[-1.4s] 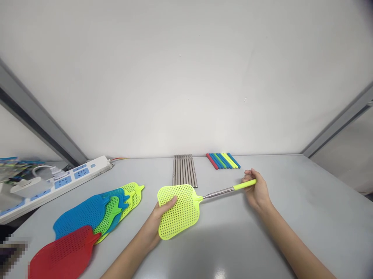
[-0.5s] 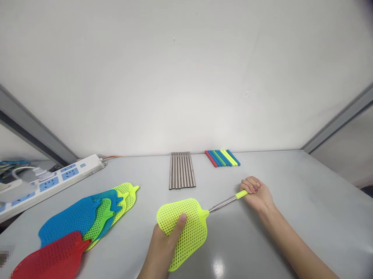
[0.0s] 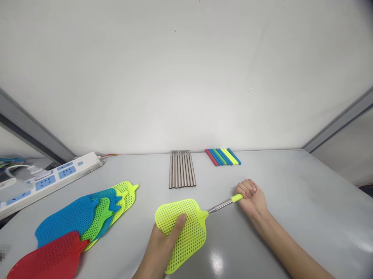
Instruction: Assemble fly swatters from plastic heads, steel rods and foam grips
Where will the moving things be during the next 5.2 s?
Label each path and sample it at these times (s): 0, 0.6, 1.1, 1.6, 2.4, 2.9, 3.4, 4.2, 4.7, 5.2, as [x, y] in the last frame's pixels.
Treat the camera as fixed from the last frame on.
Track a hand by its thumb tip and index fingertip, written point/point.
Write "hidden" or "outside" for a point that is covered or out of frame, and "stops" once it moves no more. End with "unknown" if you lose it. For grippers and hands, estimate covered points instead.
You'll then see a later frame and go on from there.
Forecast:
neon yellow fly swatter with telescopic steel rod: [204, 215] [203, 214] [202, 214] [202, 213] [202, 210] [198, 206] [201, 206] [201, 208] [195, 228] [191, 243]
left hand: [186, 211]/[185, 210] [183, 209]/[184, 207] [182, 207]/[184, 207] [184, 209]/[184, 207] [180, 205]/[184, 203] [178, 203]/[185, 199] [181, 205]/[187, 199] [178, 204]/[164, 181] [197, 236]/[202, 246] [199, 241]/[202, 249]
right hand: [248, 181]/[255, 192] [246, 182]/[253, 195] [245, 183]/[252, 195] [245, 181]/[251, 193] [245, 178]/[249, 189] [240, 177]/[244, 185] [225, 188]/[222, 199] [214, 203]/[220, 209] [202, 225]/[211, 227] [200, 232]/[203, 224]

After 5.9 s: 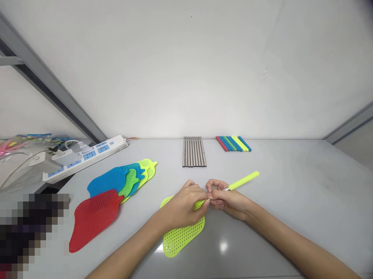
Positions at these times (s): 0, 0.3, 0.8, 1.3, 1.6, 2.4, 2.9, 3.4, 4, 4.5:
neon yellow fly swatter with telescopic steel rod: [200, 203] [199, 204] [196, 195] [197, 195] [199, 198] [194, 197] [193, 195] [190, 190] [191, 188] [191, 192]
left hand: [209, 202]/[212, 210] [208, 203]/[207, 213] [201, 194]/[203, 199] [205, 194]/[205, 203] [209, 198]/[207, 205] [206, 197]/[200, 205] [204, 195]/[200, 203] [202, 190]/[199, 197] [206, 190]/[211, 192] [200, 192]/[208, 196]
right hand: [210, 197]/[212, 193] [211, 197]/[214, 193] [212, 187]/[214, 188] [209, 192]/[213, 204] [211, 194]/[221, 201] [211, 194]/[223, 199] [212, 192]/[222, 198] [209, 187]/[219, 197] [212, 186]/[217, 197] [211, 189]/[221, 199]

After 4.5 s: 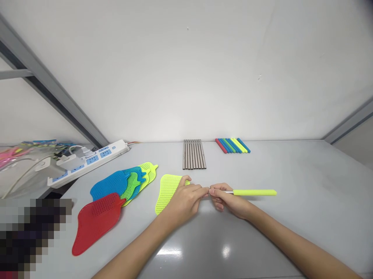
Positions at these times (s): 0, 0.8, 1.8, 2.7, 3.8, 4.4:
neon yellow fly swatter with telescopic steel rod: [191, 194] [191, 194] [192, 196] [191, 193] [191, 195] [186, 188]
right hand: [211, 191]/[220, 200] [210, 192]/[220, 200] [211, 191]/[220, 199] [212, 189]/[220, 198] [211, 189]/[220, 200] [215, 186]/[226, 192]

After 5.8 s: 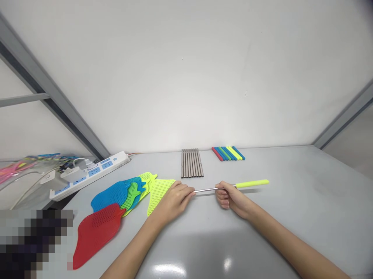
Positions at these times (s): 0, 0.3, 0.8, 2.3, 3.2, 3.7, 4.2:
neon yellow fly swatter with telescopic steel rod: [178, 194] [180, 193] [182, 189] [169, 211] [168, 208] [167, 203] [168, 202]
left hand: [194, 194]/[197, 195] [195, 194]/[201, 185] [222, 227]/[235, 213] [204, 196]/[206, 214] [201, 194]/[201, 209] [200, 192]/[199, 207] [199, 191]/[198, 207]
right hand: [218, 186]/[227, 193] [218, 184]/[227, 194] [219, 183]/[226, 195] [212, 196]/[220, 207] [218, 190]/[228, 197] [219, 188]/[228, 195] [220, 187]/[231, 195]

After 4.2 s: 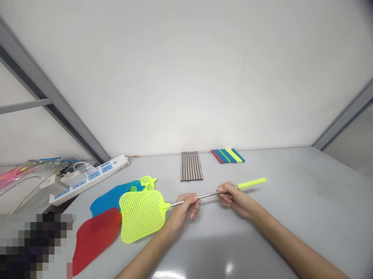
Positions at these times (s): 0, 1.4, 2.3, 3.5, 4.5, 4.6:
neon yellow fly swatter with telescopic steel rod: [167, 206] [153, 212] [153, 219] [153, 207] [138, 227] [138, 230]
left hand: [198, 195]/[197, 211] [203, 203]/[210, 218] [204, 202]/[203, 224] [199, 196]/[188, 210] [207, 206]/[206, 223] [207, 205]/[211, 224]
right hand: [220, 190]/[230, 198] [211, 195]/[213, 214] [210, 203]/[220, 214] [216, 195]/[225, 203] [208, 201]/[215, 221] [208, 201]/[215, 222]

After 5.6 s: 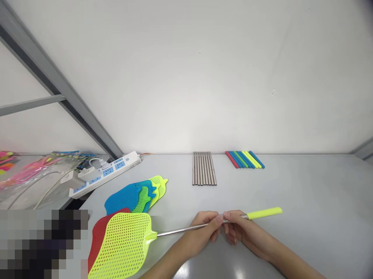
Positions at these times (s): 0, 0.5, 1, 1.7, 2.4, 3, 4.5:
neon yellow fly swatter with telescopic steel rod: [152, 236] [153, 238] [154, 237] [150, 236] [155, 229] [154, 227] [152, 214]
left hand: [220, 215]/[223, 236] [221, 215]/[223, 233] [223, 214]/[224, 237] [218, 214]/[209, 241] [219, 214]/[209, 238] [216, 213]/[204, 234] [207, 204]/[195, 222]
right hand: [227, 213]/[229, 231] [228, 212]/[230, 230] [228, 212]/[231, 233] [228, 209]/[228, 233] [226, 217]/[239, 225] [227, 214]/[240, 223] [235, 205]/[248, 213]

